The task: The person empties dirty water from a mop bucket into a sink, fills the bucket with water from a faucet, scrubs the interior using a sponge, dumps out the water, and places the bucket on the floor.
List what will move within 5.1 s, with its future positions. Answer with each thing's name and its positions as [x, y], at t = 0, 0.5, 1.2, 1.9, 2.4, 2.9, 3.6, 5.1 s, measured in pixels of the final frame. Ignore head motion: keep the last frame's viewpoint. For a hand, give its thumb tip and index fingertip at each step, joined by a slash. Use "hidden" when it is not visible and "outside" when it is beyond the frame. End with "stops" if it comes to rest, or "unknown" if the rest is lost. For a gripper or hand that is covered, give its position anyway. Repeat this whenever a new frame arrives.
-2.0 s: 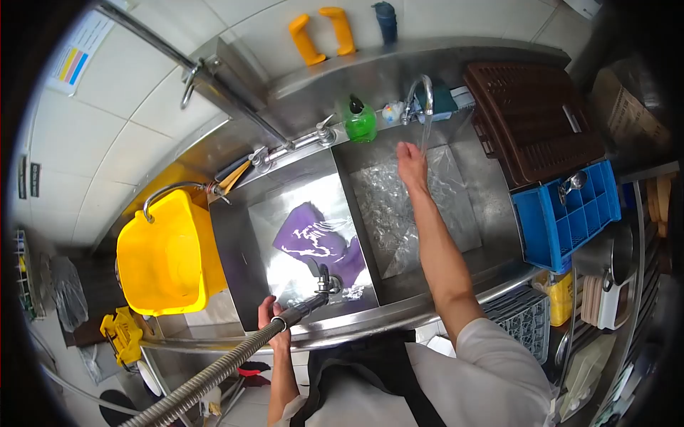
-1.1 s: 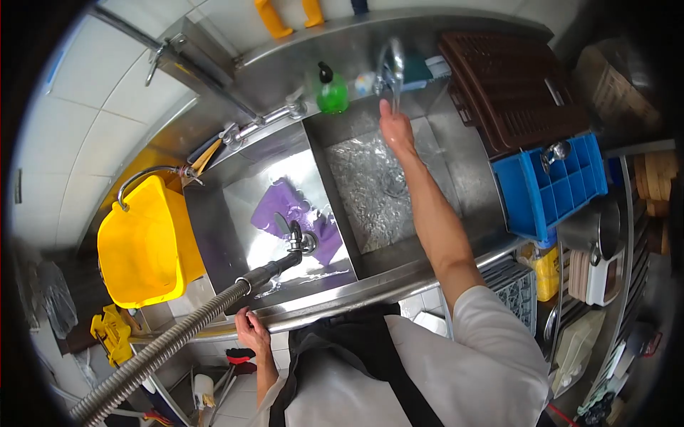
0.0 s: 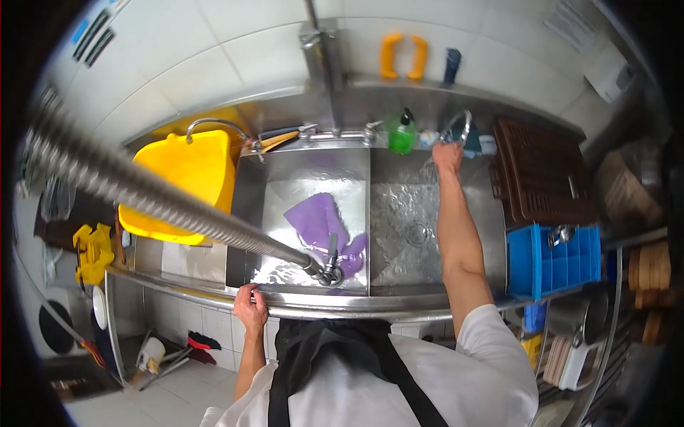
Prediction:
yellow mop bucket: [180, 184] [180, 184] [180, 184] [180, 184] [180, 184] [180, 184] [174, 198] [123, 233]
left hand: [254, 289]/[255, 284] [252, 290]/[252, 286] [237, 280]/[243, 291] [161, 189]/[170, 183] [190, 149]/[193, 151] [111, 192]/[109, 186] [125, 220]/[126, 214] [129, 229]/[136, 228]
right hand: [440, 139]/[448, 142] [432, 163]/[441, 159] [442, 224]/[447, 226] [246, 149]/[258, 144] [260, 150]/[272, 145] [241, 147]/[249, 147] [213, 201]/[221, 192] [72, 201]/[76, 191]

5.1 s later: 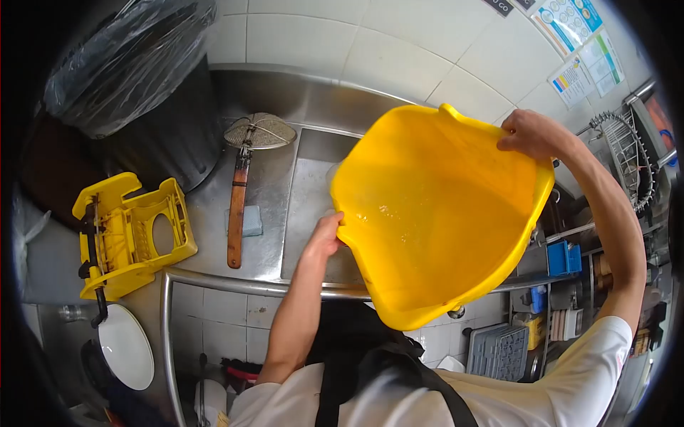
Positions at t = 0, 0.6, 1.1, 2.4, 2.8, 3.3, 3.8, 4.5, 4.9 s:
yellow mop bucket: [440, 213] [442, 229] [434, 218] [395, 189] [386, 191] [398, 192] [398, 192] [397, 191] [388, 196]
blue-green sponge: [248, 221] [248, 221] [248, 221] [248, 221] [258, 191] [281, 134] [469, 176] [461, 161] [355, 162]
left hand: [345, 207]/[352, 209] [361, 220]/[362, 221] [381, 227]/[384, 228] [354, 187]/[318, 167] [261, 215]/[266, 201] [291, 130]/[286, 104] [481, 172]/[474, 158] [402, 133]/[400, 110] [334, 149]/[322, 142]
right hand: [505, 139]/[510, 135] [486, 150]/[488, 143] [378, 130]/[386, 122] [473, 176]/[476, 171] [454, 186]/[467, 171] [477, 200]/[480, 199] [473, 191]/[473, 188] [461, 165]/[461, 150] [365, 142]/[354, 149]

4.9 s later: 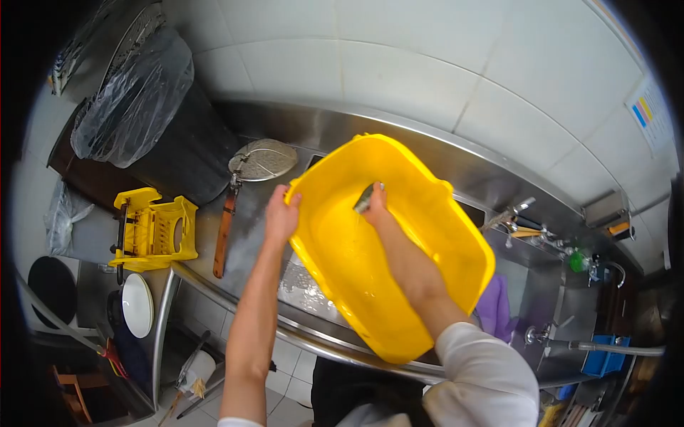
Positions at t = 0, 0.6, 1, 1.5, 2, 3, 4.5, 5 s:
yellow mop bucket: [390, 246] [385, 229] stops
blue-green sponge: [364, 200] [315, 207] [364, 285] [365, 286] [345, 213] [438, 276] [354, 178] [383, 299]
left hand: [299, 194]/[292, 184] [295, 195]/[298, 171] [298, 189]/[292, 181] stops
right hand: [375, 178]/[366, 183] [326, 188]/[330, 188] [349, 273]/[343, 265] [359, 270]/[362, 274] [342, 227]/[342, 209] [433, 277]/[435, 269] [354, 187]/[355, 176] [367, 289]/[362, 285]

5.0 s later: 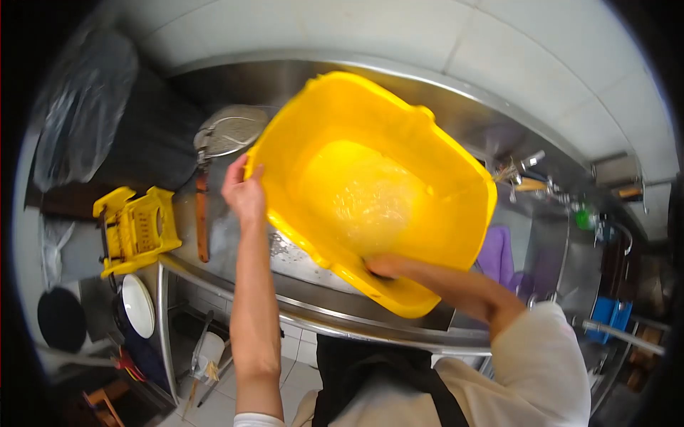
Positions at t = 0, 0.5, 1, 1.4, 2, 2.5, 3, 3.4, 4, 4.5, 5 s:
yellow mop bucket: [371, 194] [380, 198] [380, 198] [380, 198] [380, 198] [380, 198] [380, 198] [378, 216] [365, 311] [363, 286] [372, 285]
blue-green sponge: [376, 268] [281, 273] [224, 175] stops
left hand: [262, 164]/[251, 152] [221, 267]/[212, 257] [233, 304]/[226, 294] [305, 321]/[312, 318] [503, 157]/[502, 153] [471, 252]/[467, 234] [330, 283]/[296, 270] [320, 273]/[295, 255] [267, 282]/[280, 270] [332, 264]/[336, 253] [352, 256]/[359, 245]
right hand: [357, 258]/[352, 252] [266, 306]/[251, 279] [226, 254]/[229, 228] [472, 259]/[467, 245] [509, 226]/[505, 221] [514, 191]/[510, 190] [500, 203]/[497, 194] [479, 208]/[480, 199] outside/[593, 413] [151, 337]/[142, 304] [140, 323]/[137, 305]

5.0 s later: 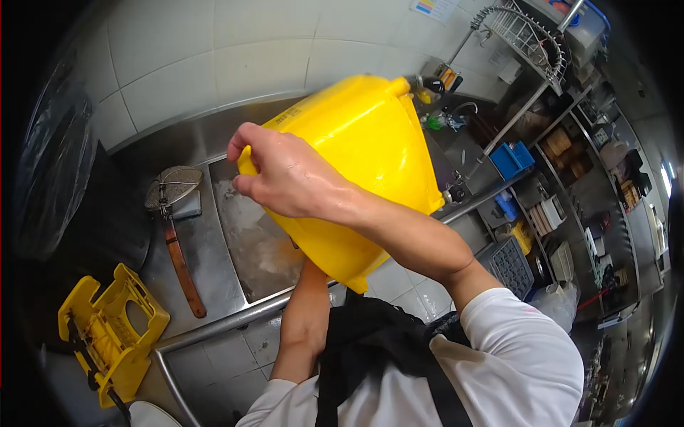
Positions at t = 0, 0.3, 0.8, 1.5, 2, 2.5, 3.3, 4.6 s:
yellow mop bucket: [347, 176] [373, 166] [402, 206] [432, 190] [475, 211] [487, 269] [436, 286] [435, 269]
left hand: [319, 203]/[316, 199] [349, 205]/[344, 198] [416, 247]/[411, 236] [409, 251]/[403, 237] [419, 240]/[414, 225] [488, 255]/[489, 244] [461, 251]/[457, 250] [406, 284]/[395, 285]
right hand: [242, 179]/[245, 151] [253, 197]/[252, 166] [355, 335]/[348, 318] [537, 304]/[562, 259] [593, 227]/[594, 236] [537, 323]/[535, 328] [444, 327]/[441, 327] [416, 310]/[414, 312]

